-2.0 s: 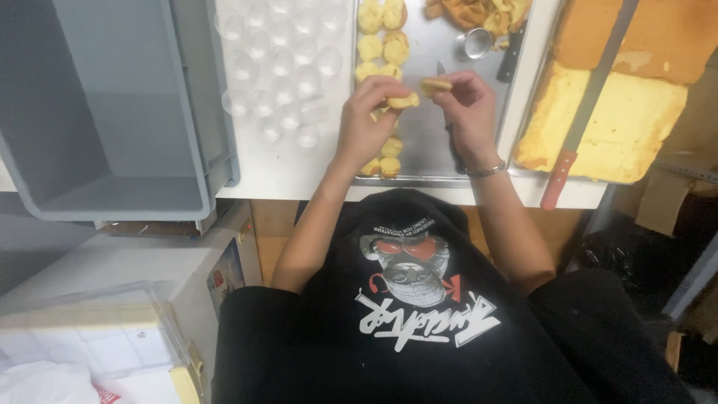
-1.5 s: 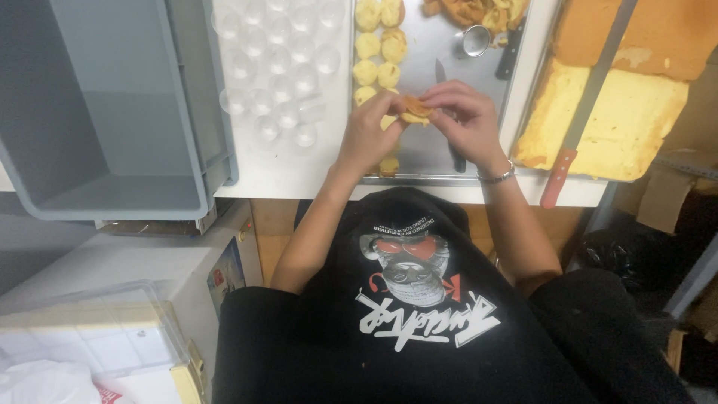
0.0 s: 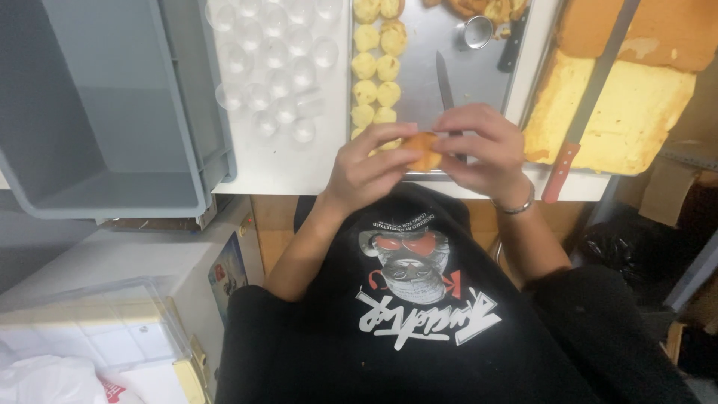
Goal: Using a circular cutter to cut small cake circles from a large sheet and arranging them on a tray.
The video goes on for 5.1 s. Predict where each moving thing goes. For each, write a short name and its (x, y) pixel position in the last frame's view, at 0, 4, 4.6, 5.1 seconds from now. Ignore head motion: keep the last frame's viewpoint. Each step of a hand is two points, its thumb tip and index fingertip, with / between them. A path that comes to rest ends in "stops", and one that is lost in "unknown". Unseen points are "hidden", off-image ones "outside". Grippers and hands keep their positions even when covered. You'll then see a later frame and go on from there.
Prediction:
long red-handled knife: (590, 95) (590, 95) (590, 95) (605, 88)
thin browned cake slice: (421, 148) hidden hidden outside
left hand: (406, 163)/(415, 146) (337, 136)/(337, 132) (357, 143)/(354, 142) (489, 129)/(490, 116)

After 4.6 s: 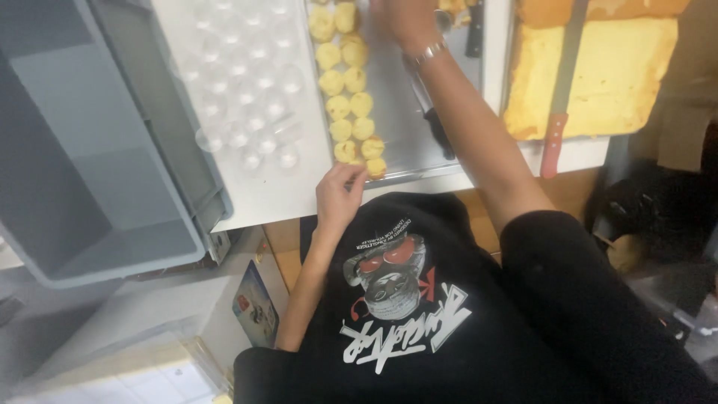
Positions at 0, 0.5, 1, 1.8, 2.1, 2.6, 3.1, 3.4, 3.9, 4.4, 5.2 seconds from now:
round metal cutter: (450, 30) (450, 30) (450, 30) (450, 30) (450, 30) (450, 30) (450, 30) (450, 30) (450, 30) (412, 103) (513, 136)
long red-handled knife: (564, 73) (607, 69) (608, 71) (682, 87) (642, 101) (607, 112) (668, 61) (659, 38) (684, 56) stops
large yellow cake sheet: (591, 79) (591, 79) (591, 79) (566, 89) (556, 90) (555, 94) (549, 99) stops
left hand: (365, 170)/(361, 169) (495, 125)/(494, 111) (503, 95)/(493, 84) (521, 85)/(513, 79) (510, 92)/(499, 82) (510, 94)/(497, 80) (473, 128)/(462, 117) (424, 121)/(400, 118) (409, 85)/(394, 56) (398, 111)/(386, 85) (461, 124)/(446, 86)
right hand: (368, 5)/(381, 6) (574, 116)/(594, 108) (554, 130)/(578, 108) (604, 129)/(612, 115) (576, 184)/(597, 160) (548, 212)/(564, 187) (595, 112)/(618, 80) (589, 62)/(605, 43) (544, 77)/(562, 61) (403, 118)/(406, 85) (497, 134)/(506, 118)

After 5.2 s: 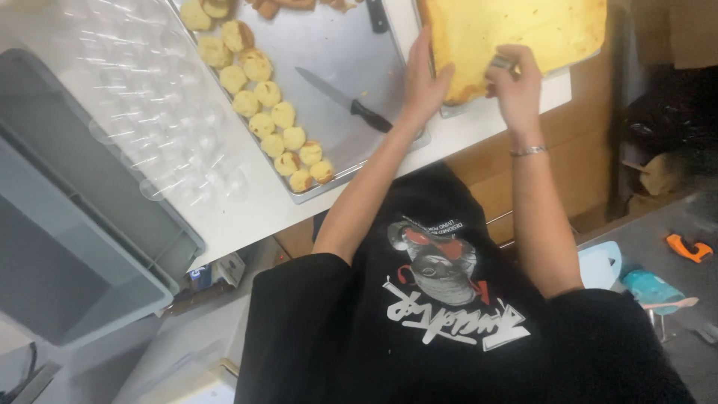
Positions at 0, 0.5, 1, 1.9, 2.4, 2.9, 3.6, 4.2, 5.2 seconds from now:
round metal cutter: (501, 67) (529, 8) outside outside hidden hidden outside outside outside
left hand: (452, 67)/(428, 29) (479, 34)/(453, 4) (460, 22)/(452, 25) (461, 22)/(454, 28) (461, 28)/(455, 30) (461, 27)/(454, 32) (446, 32)/(440, 26) outside outside
right hand: (490, 69)/(497, 48) (520, 21)/outside (477, 5)/outside (470, 10)/outside outside outside outside outside (504, 14)/outside

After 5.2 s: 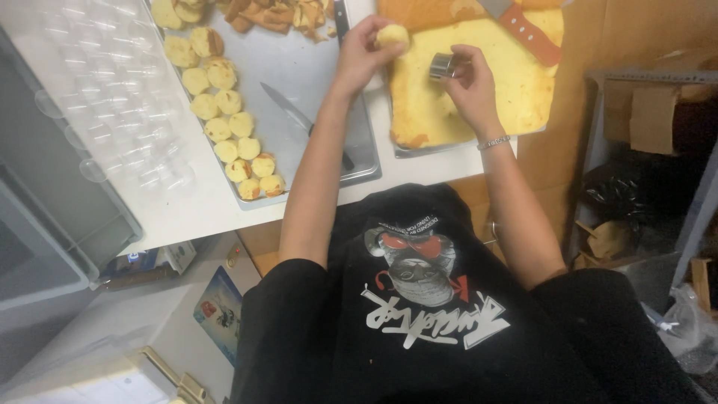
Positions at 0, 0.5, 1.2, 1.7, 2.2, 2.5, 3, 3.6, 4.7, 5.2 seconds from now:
round metal cutter: (442, 66) (440, 64) (400, 71) (400, 73) (400, 76) (405, 76) (408, 77) (415, 80) (411, 101) (412, 102)
small cake circle: (392, 38) (323, 43) (239, 63) (240, 66) (239, 76) stops
left hand: (404, 49)/(398, 30) (321, 44)/(314, 25) (249, 72)/(227, 52) (256, 79)/(235, 62) (364, 113)/(358, 98) (406, 120)/(395, 94) (406, 117)/(395, 92) (413, 88)/(406, 61) (268, 103)/(247, 88) (270, 109)/(251, 91)
right hand: (444, 80)/(452, 50) (437, 79)/(449, 46) (397, 87)/(402, 53) (401, 90)/(401, 56) (404, 90)/(398, 62) (413, 93)/(406, 76) (415, 91)/(408, 65) (420, 93)/(423, 80) (412, 116)/(411, 88) (413, 118)/(408, 93)

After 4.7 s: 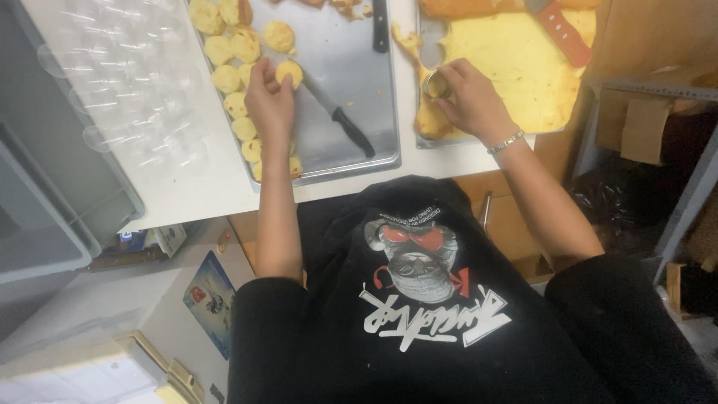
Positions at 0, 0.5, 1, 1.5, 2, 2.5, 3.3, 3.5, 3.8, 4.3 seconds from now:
round metal cutter: (438, 85) (436, 86) (435, 65) (466, 88) (435, 106) (432, 105) (440, 84) (452, 92) (473, 96) (474, 102)
small cake circle: hidden hidden hidden (443, 85) (300, 112) (294, 109) stops
small cake circle: hidden hidden hidden hidden hidden hidden hidden (440, 92) (441, 93) (355, 60)
left hand: (287, 77)/(266, 59) (290, 83)/(272, 62) (352, 91)/(347, 72) (450, 101)/(442, 76) (302, 121)/(291, 107) (293, 121)/(281, 102) (388, 118)/(384, 98) (447, 108)/(436, 77) (447, 94)/(447, 77) (352, 31)/(350, 19)
right hand: (436, 100)/(439, 71) (436, 104)/(434, 77) (433, 80)/(442, 49) (480, 92)/(463, 88) (439, 124)/(442, 90) (433, 123)/(434, 91) (442, 99)/(450, 77) (456, 103)/(452, 93) (487, 102)/(471, 91) (479, 109)/(479, 98)

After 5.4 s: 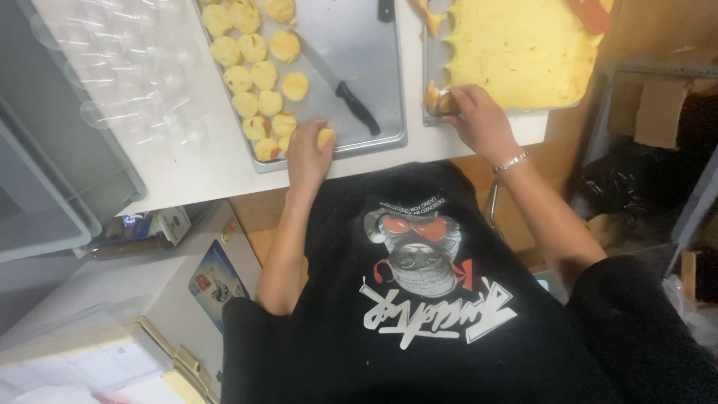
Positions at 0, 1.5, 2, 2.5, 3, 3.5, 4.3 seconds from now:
round metal cutter: (447, 102) (448, 84) (480, 86) (465, 110) (461, 107) (461, 113) (455, 112)
small cake circle: hidden (432, 81) (329, 108) (331, 118) (332, 122) stops
left hand: (332, 141)/(324, 123) (411, 69)/(402, 45) (341, 113)/(328, 100) (336, 126)/(329, 107) (337, 132)/(330, 109) (410, 125)/(412, 112) (427, 123)/(433, 106)
right hand: (449, 120)/(451, 89) (461, 84)/(449, 85) (482, 91)/(491, 77) (462, 126)/(470, 95) (458, 125)/(465, 92) (453, 122)/(465, 105) (446, 118)/(460, 104)

